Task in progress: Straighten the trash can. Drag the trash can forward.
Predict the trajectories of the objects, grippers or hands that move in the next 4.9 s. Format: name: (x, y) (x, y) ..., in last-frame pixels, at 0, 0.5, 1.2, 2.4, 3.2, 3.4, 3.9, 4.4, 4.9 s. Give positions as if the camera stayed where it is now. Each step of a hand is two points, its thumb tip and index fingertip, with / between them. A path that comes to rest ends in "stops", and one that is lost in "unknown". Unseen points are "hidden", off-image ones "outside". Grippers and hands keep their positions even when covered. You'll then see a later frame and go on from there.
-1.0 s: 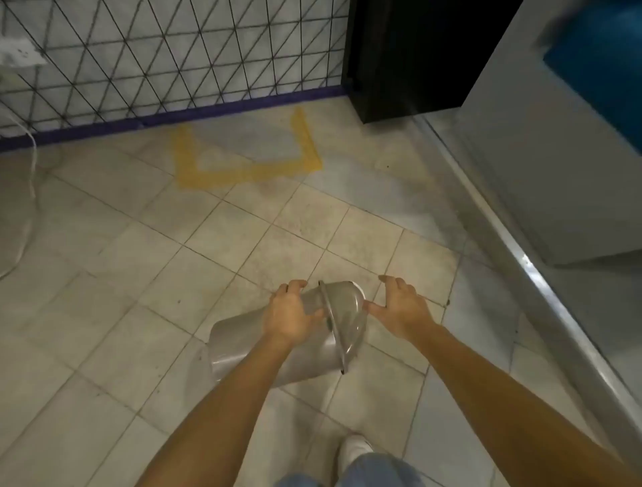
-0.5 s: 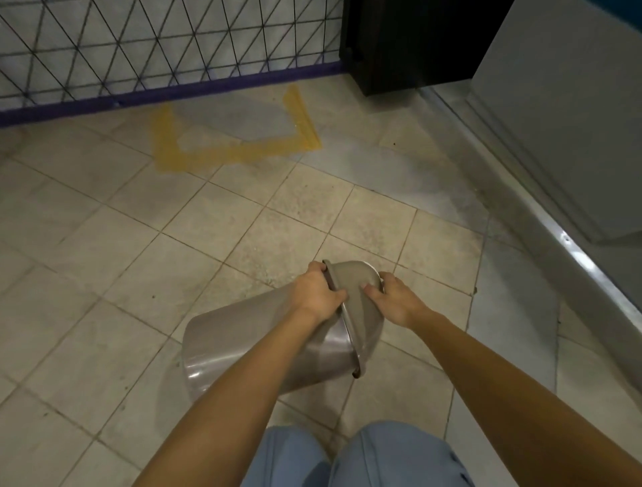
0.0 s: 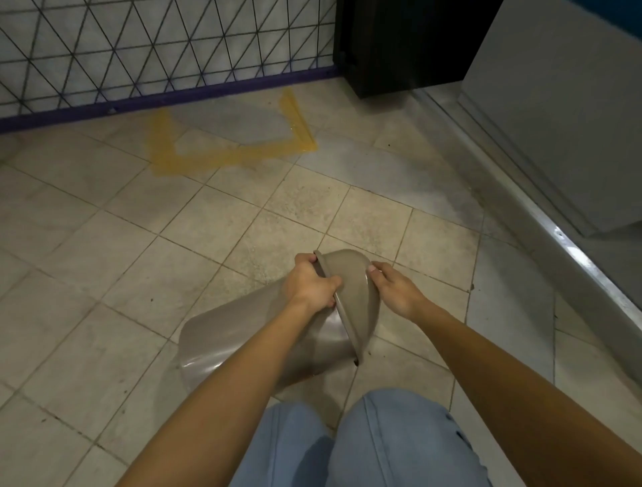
beige trash can with white swing lid: (283, 329) (281, 306) (283, 289) (282, 268) (270, 235) (266, 221) (266, 187) (246, 155) (232, 127)
left hand: (336, 277)/(315, 258) (293, 252)/(274, 233) (252, 248)/(242, 227) (206, 259)/(197, 242) (239, 242)/(199, 206) (233, 224)/(196, 193) (231, 190)/(201, 164) (214, 156)/(186, 134) (201, 125)/(176, 109)
right hand: (369, 264)/(371, 262) (362, 293)/(371, 280) (358, 292)/(360, 287) (323, 286)/(351, 224) (304, 277)/(325, 190) (297, 258)/(317, 177) (290, 221)/(312, 150) (270, 190)/(293, 125) (251, 159)/(277, 101)

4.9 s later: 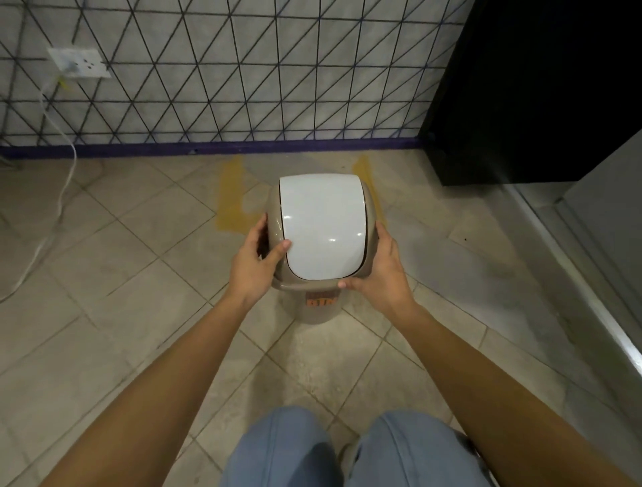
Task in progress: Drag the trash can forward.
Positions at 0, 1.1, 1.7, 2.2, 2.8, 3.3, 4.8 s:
beige trash can with white swing lid: (321, 247) (315, 220) (307, 183) (305, 158) (306, 135) (309, 121) (304, 102)
left hand: (288, 241)/(264, 213) (293, 252)/(258, 215) (288, 213)/(252, 181) (285, 185)/(255, 157) (287, 157)/(265, 129) (299, 141)/(272, 107) (288, 118)/(270, 81)
right hand: (334, 284)/(375, 220) (335, 254)/(365, 205) (328, 212)/(353, 172) (324, 186)/(348, 150) (324, 159)/(346, 128) (323, 148)/(346, 107) (322, 118)/(336, 80)

